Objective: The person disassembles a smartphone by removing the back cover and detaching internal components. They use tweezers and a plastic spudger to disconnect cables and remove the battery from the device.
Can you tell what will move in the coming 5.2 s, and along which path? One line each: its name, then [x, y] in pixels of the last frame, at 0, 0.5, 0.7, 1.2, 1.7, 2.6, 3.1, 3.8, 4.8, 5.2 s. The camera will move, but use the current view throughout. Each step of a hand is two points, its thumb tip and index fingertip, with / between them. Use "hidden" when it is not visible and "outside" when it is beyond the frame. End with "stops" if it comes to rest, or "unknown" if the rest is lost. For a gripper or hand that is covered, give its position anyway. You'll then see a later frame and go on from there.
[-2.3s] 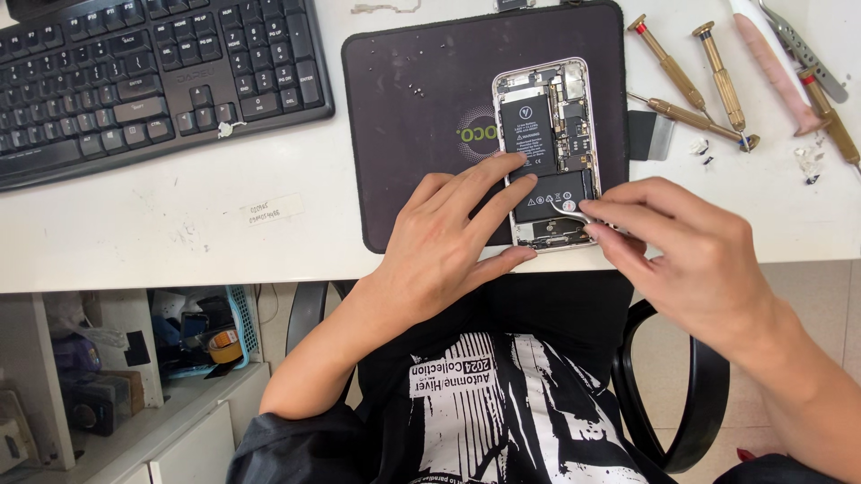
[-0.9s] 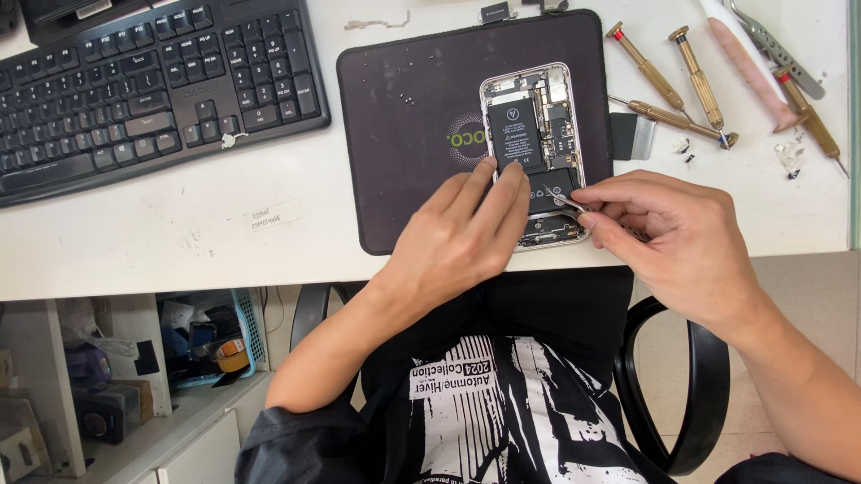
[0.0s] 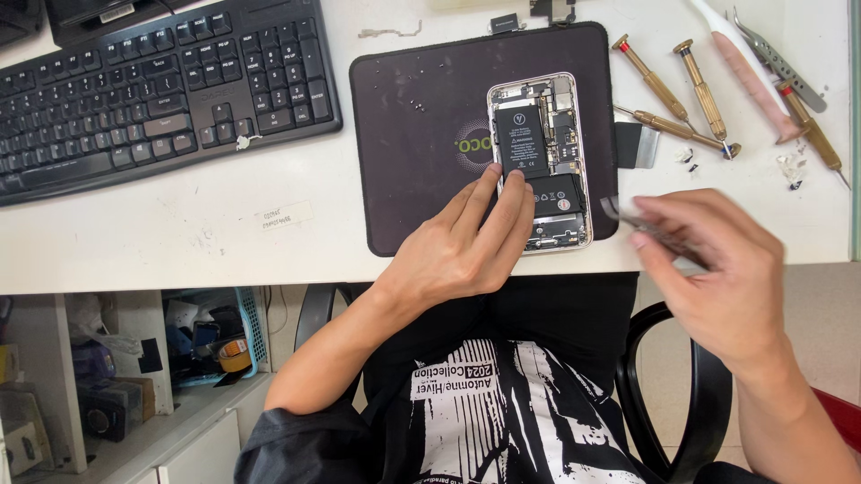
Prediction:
opened smartphone chassis: [540, 164] [540, 164] [539, 166] [546, 165] [550, 161] [573, 152] [559, 157] [555, 174] [545, 176] [545, 177]
black L-shaped battery: [530, 163] [530, 163] [530, 162] [535, 155] [543, 149] [571, 136] [554, 146] [554, 152] [535, 173] [535, 174]
curved metal tweezers: [659, 234] [714, 234] stops
left hand: [504, 208]/[517, 185] [507, 206]/[515, 183] [515, 206]/[517, 182] [524, 222]/[505, 177] [536, 227]/[531, 183] [539, 185]/[550, 145] [535, 191]/[536, 158] [534, 217]/[562, 193] [523, 225]/[518, 214] [519, 232]/[525, 211]
right hand: [636, 234]/[638, 197] [602, 218]/[607, 180] [556, 225]/[542, 176] [571, 199]/[555, 165] [577, 190]/[569, 161] [612, 167]/[606, 137] [588, 191]/[571, 156] [596, 193]/[566, 154] [566, 214]/[545, 189] [574, 212]/[553, 187]

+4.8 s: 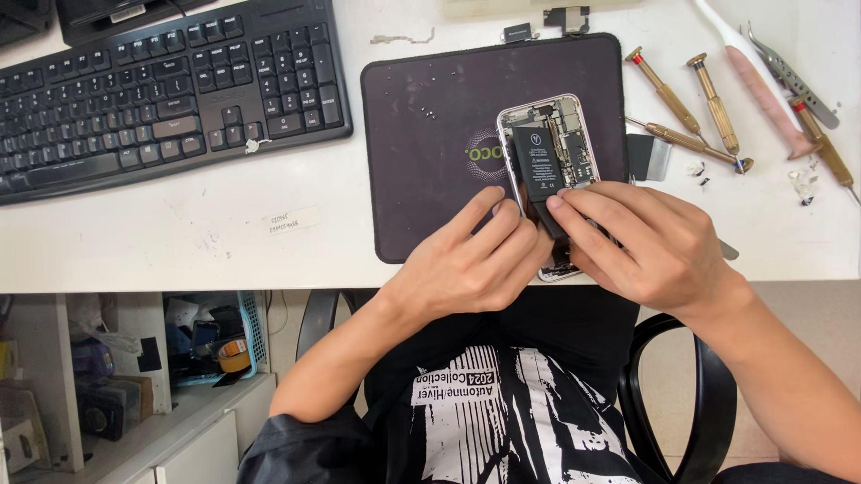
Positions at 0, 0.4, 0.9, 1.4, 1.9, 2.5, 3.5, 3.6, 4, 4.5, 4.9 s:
opened smartphone chassis: [554, 187] [555, 188] [566, 186] [569, 190] [570, 191] [569, 193] [565, 196] [565, 197] [560, 201] [569, 203] [570, 206]
black L-shaped battery: [545, 183] [545, 184] [554, 182] [552, 185] [554, 186] [556, 189] [551, 194] [550, 193] [545, 197] [566, 195] [582, 189]
left hand: [532, 236]/[528, 225] [527, 243]/[535, 222] [539, 230]/[539, 205] [534, 236]/[530, 212] [522, 237]/[529, 212] [524, 238]/[529, 213] [522, 243]/[535, 211] [520, 243]/[533, 216] [532, 249]/[529, 220] [528, 249]/[534, 198] [529, 261]/[544, 207]
right hand: [575, 226]/[555, 201] [583, 224]/[564, 199] [595, 221]/[571, 195] [596, 220]/[573, 197] [594, 219]/[576, 199] [591, 221]/[576, 200] [583, 239]/[566, 207] [581, 241]/[564, 207] [582, 244]/[557, 200] [589, 219]/[585, 188] [603, 202]/[608, 179]

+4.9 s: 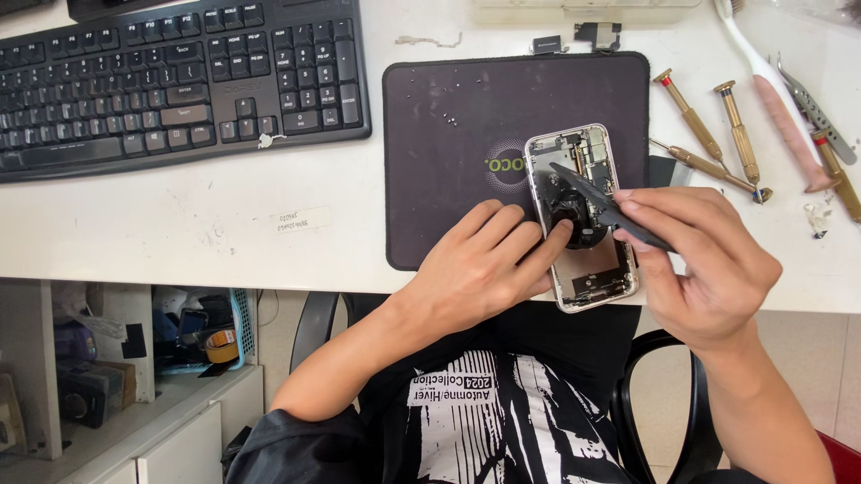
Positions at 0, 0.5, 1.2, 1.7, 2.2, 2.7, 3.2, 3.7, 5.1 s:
black L-shaped battery: [605, 208] [706, 199] [700, 210] [695, 211] [696, 213] [700, 210] [695, 205] [690, 209] [689, 211]
white adhesive strip: hidden [760, 197] [750, 209] [744, 209] [746, 210] [747, 207] [742, 207] stops
left hand: [541, 274]/[562, 222] [522, 303]/[552, 229] [555, 232]/[557, 201] [557, 226]/[548, 212] [553, 224]/[548, 213] [544, 233]/[551, 211] [552, 273]/[561, 218] [546, 264]/[560, 218] [544, 260]/[554, 226]
right hand: [627, 223]/[633, 199] [747, 214]/[712, 220] [744, 226]/[714, 234] [735, 227]/[708, 235] [736, 228]/[709, 229] [737, 225]/[715, 225] [736, 218]/[716, 209] [732, 218]/[710, 215] [726, 218]/[712, 205]

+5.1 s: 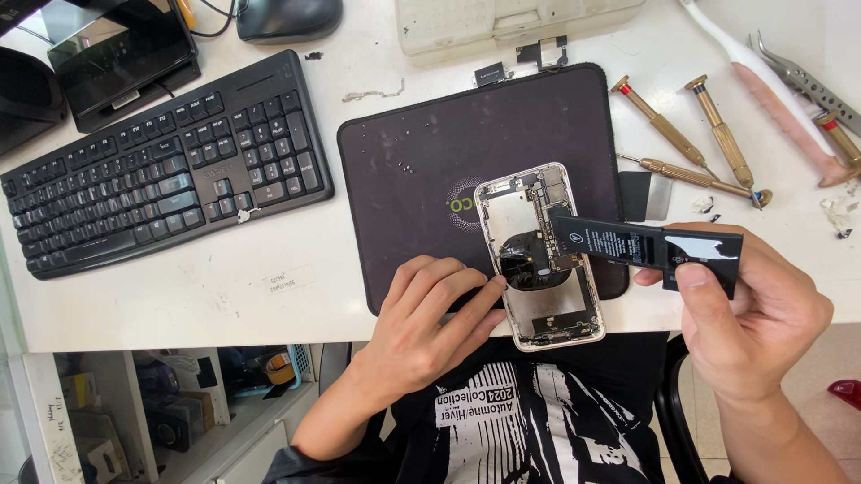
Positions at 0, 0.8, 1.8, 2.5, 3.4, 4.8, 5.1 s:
black L-shaped battery: [648, 249] [559, 297] [537, 338] [525, 347] [541, 346] [531, 338] [528, 349]
white adhesive strip: [701, 247] [606, 279] [552, 326] [544, 336] [546, 339] [544, 330] [548, 338]
left hand: [501, 312]/[501, 281] [534, 316]/[539, 283] [536, 354]/[528, 334] [525, 358]/[519, 340] [535, 367]/[528, 347] [542, 356]/[534, 326] [546, 357]/[543, 326]
right hand: [686, 259]/[676, 239] [620, 298]/[597, 267] [557, 336]/[562, 339] [585, 350]/[606, 352] [546, 340]/[564, 347] [554, 316]/[569, 319] [554, 318]/[582, 322]

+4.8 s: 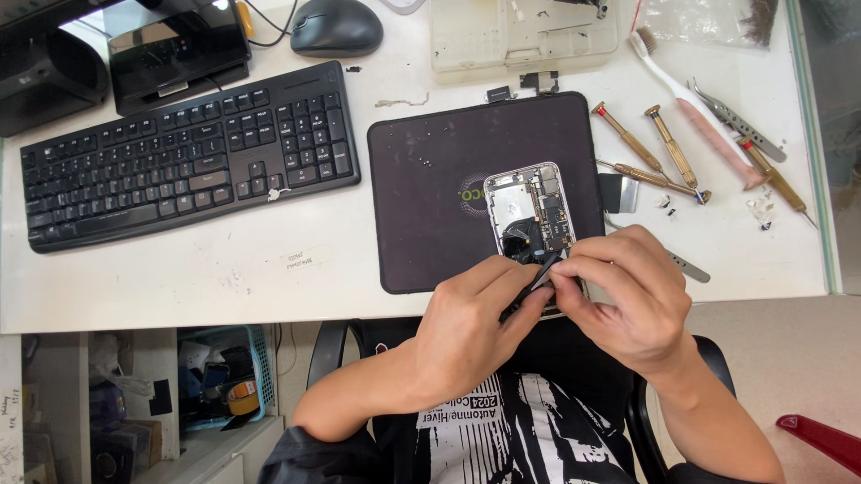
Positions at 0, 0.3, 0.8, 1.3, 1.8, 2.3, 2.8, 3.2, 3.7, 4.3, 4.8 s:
black L-shaped battery: [534, 282] [530, 294] [533, 297] [531, 300] [555, 295] [520, 312] [522, 309] [529, 296] [530, 299] [528, 301] [520, 300]
white adhesive strip: [545, 274] [547, 284] [552, 288] [550, 290] hidden hidden hidden [547, 285] [557, 280] [577, 277] [610, 268]
left hand: [543, 296]/[537, 270] [546, 298]/[543, 273] [548, 307]/[542, 281] [552, 314]/[562, 271] [544, 317]/[552, 301] [530, 291]/[534, 279] [535, 294]/[534, 273] [544, 309]/[546, 265] [539, 303]/[547, 268] [537, 307]/[547, 272] [531, 306]/[540, 268]
right hand: [551, 267]/[566, 259] [551, 270]/[575, 268] [572, 274]/[592, 265] [585, 281]/[593, 278] [574, 311]/[584, 303] [543, 300]/[550, 278] [544, 292]/[549, 275] [569, 274]/[577, 265] [601, 259]/[609, 251] [632, 245]/[641, 243] [707, 225]/[719, 230]

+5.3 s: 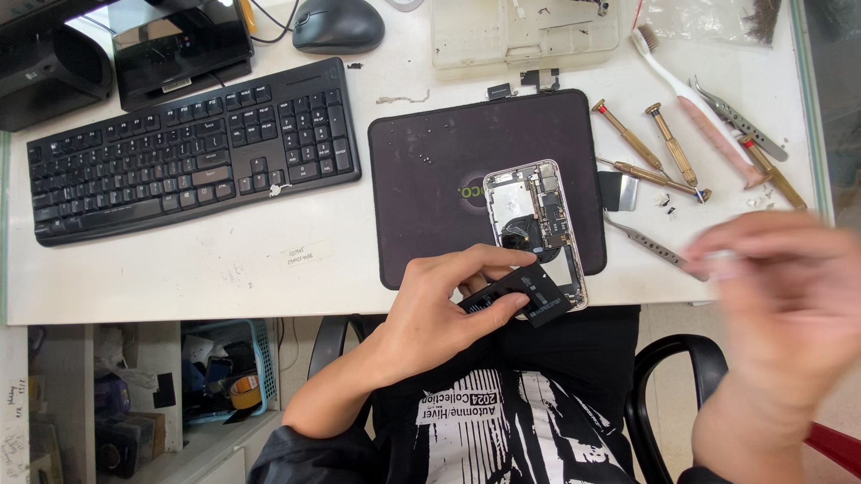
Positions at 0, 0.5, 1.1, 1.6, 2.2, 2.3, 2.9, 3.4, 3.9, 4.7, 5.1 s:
black L-shaped battery: [517, 293] [512, 298] [506, 285] [303, 236] [219, 141] [218, 144] [232, 152] stops
left hand: [520, 300]/[528, 254] [526, 304]/[530, 260] [504, 293]/[504, 248] [295, 249]/[286, 235] [217, 169]/[208, 166] [216, 168]/[205, 162] [259, 209]/[247, 188] [277, 202]/[271, 204] [513, 316]/[504, 303] [518, 304]/[517, 290] [525, 349]/[518, 324]
right hand: [720, 261]/[741, 255] [556, 277]/[560, 264] [632, 281]/[642, 276] [729, 236]/[729, 232] [684, 199]/[660, 130] [681, 196]/[658, 132] [705, 202]/[696, 196] [711, 222]/[722, 206] [672, 219]/[648, 206] [676, 223]/[680, 216] [566, 335]/[564, 325]

